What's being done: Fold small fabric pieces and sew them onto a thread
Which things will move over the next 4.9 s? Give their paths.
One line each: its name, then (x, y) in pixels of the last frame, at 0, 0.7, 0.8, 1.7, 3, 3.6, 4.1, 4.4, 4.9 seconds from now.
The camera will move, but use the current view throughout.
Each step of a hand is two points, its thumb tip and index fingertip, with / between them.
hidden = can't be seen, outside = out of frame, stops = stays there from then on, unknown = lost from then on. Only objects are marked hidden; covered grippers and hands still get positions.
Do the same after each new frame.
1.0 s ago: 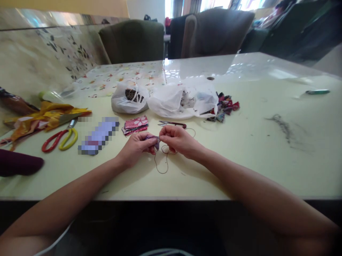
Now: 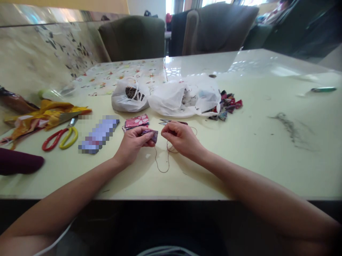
small purple floral fabric piece: (153, 136) (153, 136) (153, 136) (154, 135) (155, 139) (156, 140) (148, 139) (145, 132) (132, 119)
needle with dark thread: (162, 156) (163, 157) (162, 157) (163, 157) (163, 158) (163, 157) (164, 160) (167, 144) (164, 138)
left hand: (156, 133)/(154, 133) (156, 132)/(153, 133) (156, 133)/(153, 133) (158, 133)/(154, 134) (158, 136)/(158, 138) (160, 137)/(157, 139) (157, 140)/(155, 143) (149, 131)/(149, 131) (133, 119)/(136, 117)
right hand: (163, 133)/(165, 138) (164, 134)/(165, 139) (164, 134)/(165, 139) (164, 133)/(166, 139) (160, 135)/(159, 138) (161, 135)/(162, 137) (156, 140)/(155, 150) (187, 105)/(188, 110) (252, 71)/(261, 73)

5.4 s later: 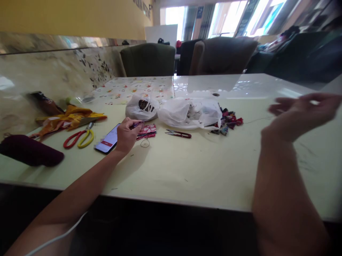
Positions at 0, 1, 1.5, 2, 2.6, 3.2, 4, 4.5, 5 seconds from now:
small purple floral fabric piece: (137, 124) (139, 125) (136, 125) (138, 126) (164, 145) stops
needle with dark thread: (214, 126) (191, 142) (213, 144) (232, 146) (211, 152) (212, 152) (211, 151) stops
left hand: (144, 124)/(143, 124) (146, 124)/(143, 123) (142, 123)/(139, 123) (143, 124)/(140, 124) (167, 142)/(163, 143) stops
right hand: (283, 95)/(292, 94) (206, 120)/(218, 126) unknown

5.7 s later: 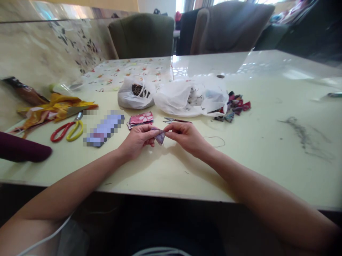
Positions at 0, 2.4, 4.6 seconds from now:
small purple floral fabric piece: (160, 137) (139, 109) (135, 115)
left hand: (161, 131)/(161, 133) (138, 113)/(140, 114) (137, 112)/(135, 112)

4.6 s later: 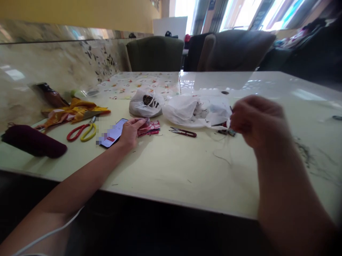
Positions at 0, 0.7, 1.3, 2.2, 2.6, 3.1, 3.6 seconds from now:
small purple floral fabric piece: (144, 122) (167, 143) (167, 143) (167, 143) (167, 144) stops
left hand: (147, 120)/(145, 120) (170, 139)/(166, 141) (167, 138)/(166, 139) (169, 139)/(166, 139) stops

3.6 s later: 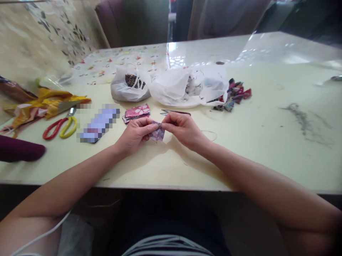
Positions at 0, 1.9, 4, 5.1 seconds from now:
small purple floral fabric piece: (157, 132) (133, 110) (133, 111) (161, 131)
needle with dark thread: (208, 134) hidden (236, 106) (199, 123)
left hand: (160, 125)/(157, 127) (133, 105)/(131, 107) (131, 107)/(130, 108) (151, 115)/(150, 111)

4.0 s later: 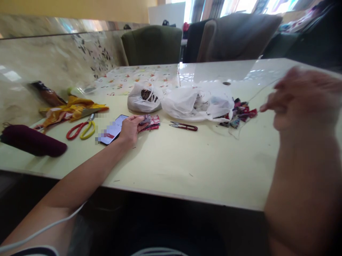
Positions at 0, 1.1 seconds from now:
small purple floral fabric piece: (145, 120) (169, 141)
needle with dark thread: (240, 124) (206, 137)
left hand: (145, 117)/(143, 118) (162, 125)/(161, 122)
right hand: (264, 80)/(266, 87) (177, 132)/(177, 131)

